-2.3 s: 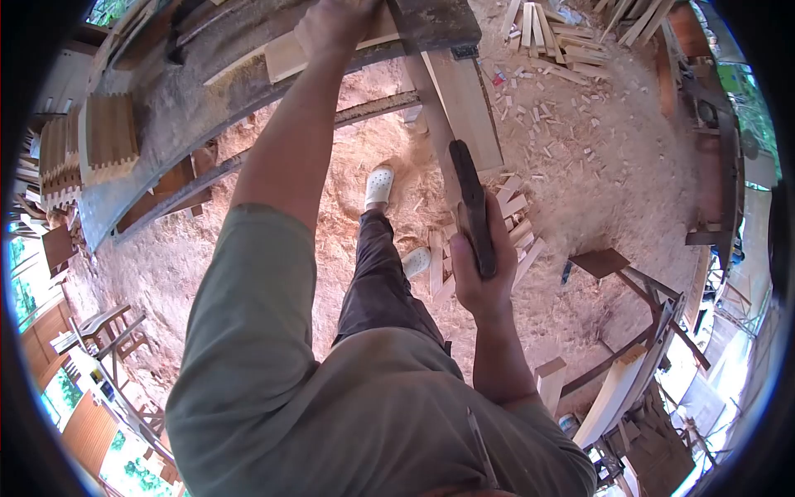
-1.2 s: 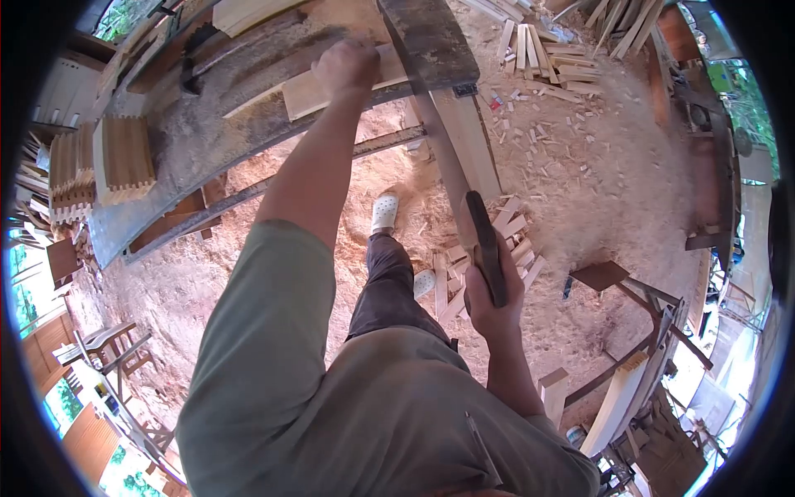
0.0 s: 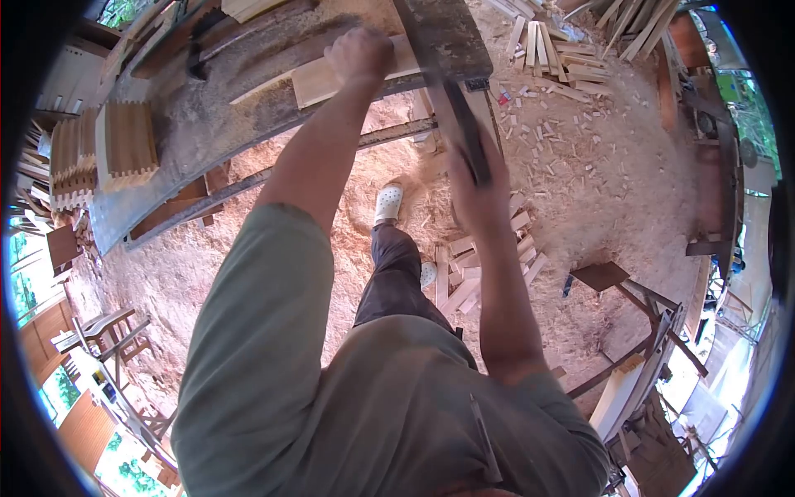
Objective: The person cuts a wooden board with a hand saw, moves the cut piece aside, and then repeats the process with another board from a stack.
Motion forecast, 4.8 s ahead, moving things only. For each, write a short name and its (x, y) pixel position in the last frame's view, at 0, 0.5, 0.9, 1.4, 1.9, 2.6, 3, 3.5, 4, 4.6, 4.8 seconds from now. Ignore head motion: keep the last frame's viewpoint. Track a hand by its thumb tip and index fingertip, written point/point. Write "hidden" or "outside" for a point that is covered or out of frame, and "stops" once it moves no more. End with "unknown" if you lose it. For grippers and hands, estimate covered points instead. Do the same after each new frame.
hand saw with dark handle: (437, 81) (456, 131) (468, 190) (428, 44) (468, 175) (433, 67) (465, 212) (460, 165) (442, 99) (453, 134) (492, 176)
right hand: (456, 161)/(468, 128) (468, 211)/(483, 176) (479, 279)/(491, 244) (440, 120)/(461, 88) (479, 257)/(501, 223) (451, 161)/(469, 129) (476, 302)/(501, 268) (470, 257)/(490, 222) (456, 203)/(478, 167) (471, 220)/(488, 189) (493, 262)/(512, 230)

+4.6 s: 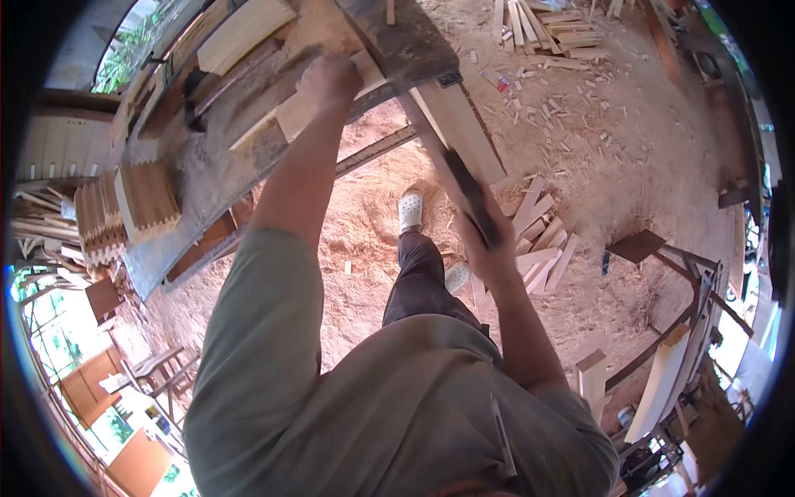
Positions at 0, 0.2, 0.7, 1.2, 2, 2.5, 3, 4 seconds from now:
hand saw with dark handle: (430, 134) (478, 166) (401, 79) (382, 54) (418, 123) (387, 35) (421, 127) (418, 114)
short pale wooden board: (330, 93) (341, 87) (348, 80) (337, 78) (336, 79) (337, 77) (334, 76) (324, 80)
right hand: (466, 215)/(477, 180) (495, 253)/(510, 217) (430, 168)/(443, 135) (415, 132)/(424, 103) (456, 209)/(464, 171) (410, 97)/(419, 73) (457, 203)/(465, 168) (448, 185)/(452, 151)

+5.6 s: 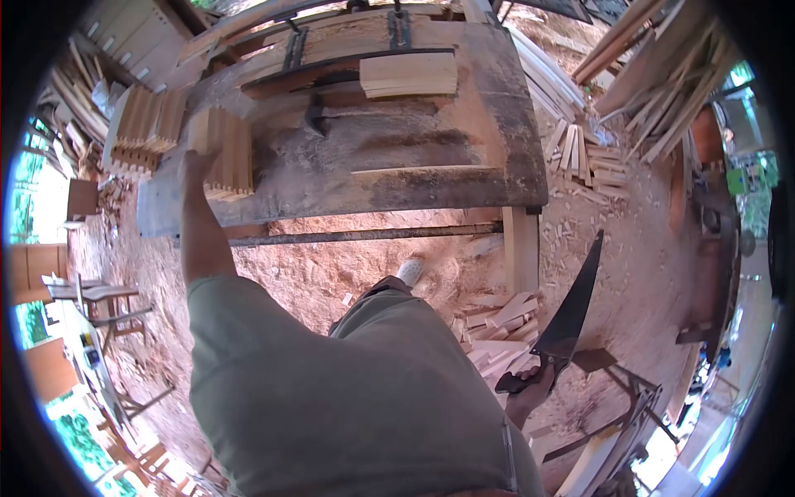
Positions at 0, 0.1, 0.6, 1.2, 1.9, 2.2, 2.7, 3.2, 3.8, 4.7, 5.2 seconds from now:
hand saw with dark handle: (565, 323) (568, 332) (565, 346) (542, 376) (547, 288) (536, 271) (526, 283) (513, 253) (508, 258) (512, 242) (512, 248)
short pale wooden board: (407, 70) (407, 70) (406, 72) (434, 119) (464, 182) (466, 182) (454, 182) (455, 183) (453, 178) stops
left hand: (219, 150)/(195, 154) (218, 152)/(191, 153) (381, 72)/(356, 65) (375, 135)/(377, 117) (419, 177)/(425, 197) (446, 180)/(460, 193) (443, 176)/(454, 185) (482, 144)/(460, 156) (488, 155)/(455, 148) (493, 154)/(463, 146) (488, 157)/(457, 152)
right hand: (552, 366)/(542, 368) (551, 372)/(541, 372) (534, 388)/(539, 382) (515, 409)/(513, 405) (523, 369)/(540, 351) (517, 355)/(538, 333) (512, 364)/(533, 341) (506, 332)/(526, 309) (500, 327)/(521, 303) (508, 302)/(523, 281) (507, 312)/(524, 291)

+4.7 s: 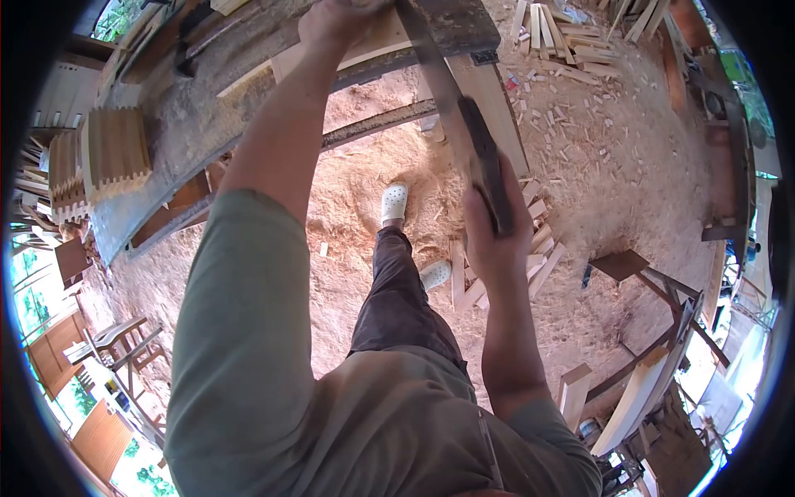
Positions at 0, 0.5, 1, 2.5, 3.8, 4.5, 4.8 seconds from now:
hand saw with dark handle: (447, 93) (453, 105) (425, 32) (443, 85) (477, 202) (463, 150) (438, 79)
left hand: outside/(353, 10) (390, 8)/(350, 22) (354, 0)/(355, 22) (319, 15)/(315, 17) (321, 20)/(320, 24) (330, 13)/(327, 21) (331, 17)/(328, 21)
right hand: (473, 198)/(492, 157) (476, 217)/(498, 175) (456, 122)/(473, 85) (468, 193)/(494, 148) (488, 303)/(510, 266) (480, 261)/(508, 214) (468, 184)/(491, 139)

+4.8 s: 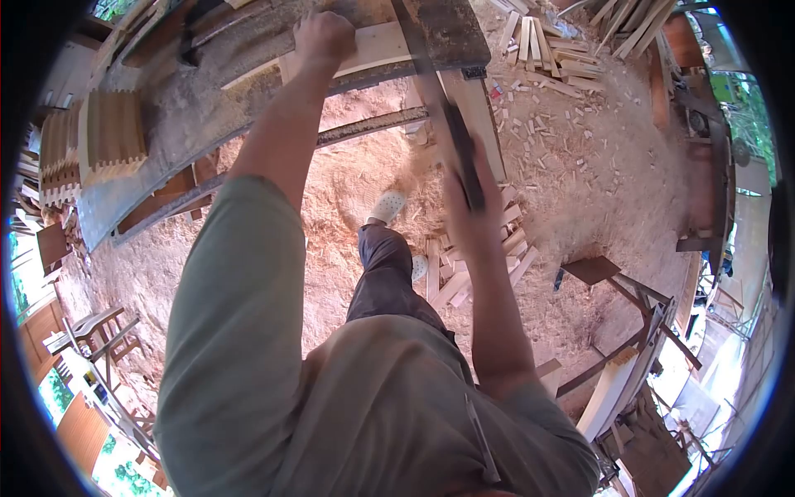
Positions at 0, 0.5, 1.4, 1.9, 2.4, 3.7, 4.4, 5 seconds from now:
hand saw with dark handle: (432, 93) (456, 175) (448, 49) (528, 185) (553, 192) (452, 130) (446, 152) (435, 99)
short pale wooden board: (344, 52) (345, 53) (336, 58) (341, 59) (287, 115) (84, 139) stops
short pale wooden board: outside outside outside outside outside (344, 62) stops
left hand: (336, 22)/(332, 25) (336, 24)/(334, 26) (333, 20)/(328, 26) (341, 56)/(321, 43) (301, 88)/(311, 118) (374, 13)/(358, 39) (389, 15)/(350, 24) (392, 21)/(350, 29)
right hand: (451, 186)/(474, 149) (464, 255)/(488, 219) (449, 125)/(466, 99) (505, 266)/(525, 244) (533, 283)/(552, 259) (471, 248)/(495, 207) (457, 253)/(483, 212) (449, 189)/(473, 150)

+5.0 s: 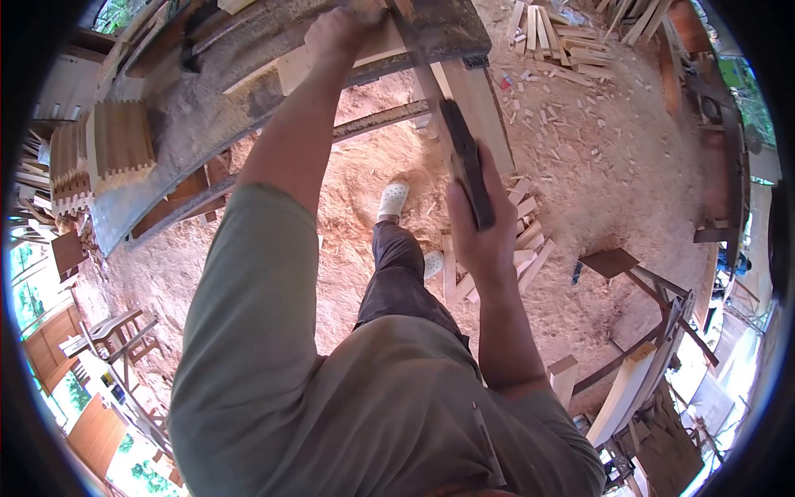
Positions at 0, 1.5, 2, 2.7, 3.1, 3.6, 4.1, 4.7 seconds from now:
hand saw with dark handle: (432, 89) (461, 174) (467, 198) (430, 79) (419, 58) (414, 46) (433, 94) (418, 49)
left hand: (388, 14)/(347, 26) (347, 9)/(346, 14) (351, 12)/(347, 17) (352, 13)/(345, 16) (349, 9)/(342, 12) (351, 12)/(343, 15) (352, 17)/(344, 18) (349, 10)/(338, 18)
right hand: (451, 181)/(475, 140) (475, 259)/(499, 220) (477, 281)/(500, 246) (448, 162)/(466, 130) (439, 148)/(461, 108) (441, 144)/(463, 106) (453, 191)/(476, 151) (436, 148)/(457, 107)

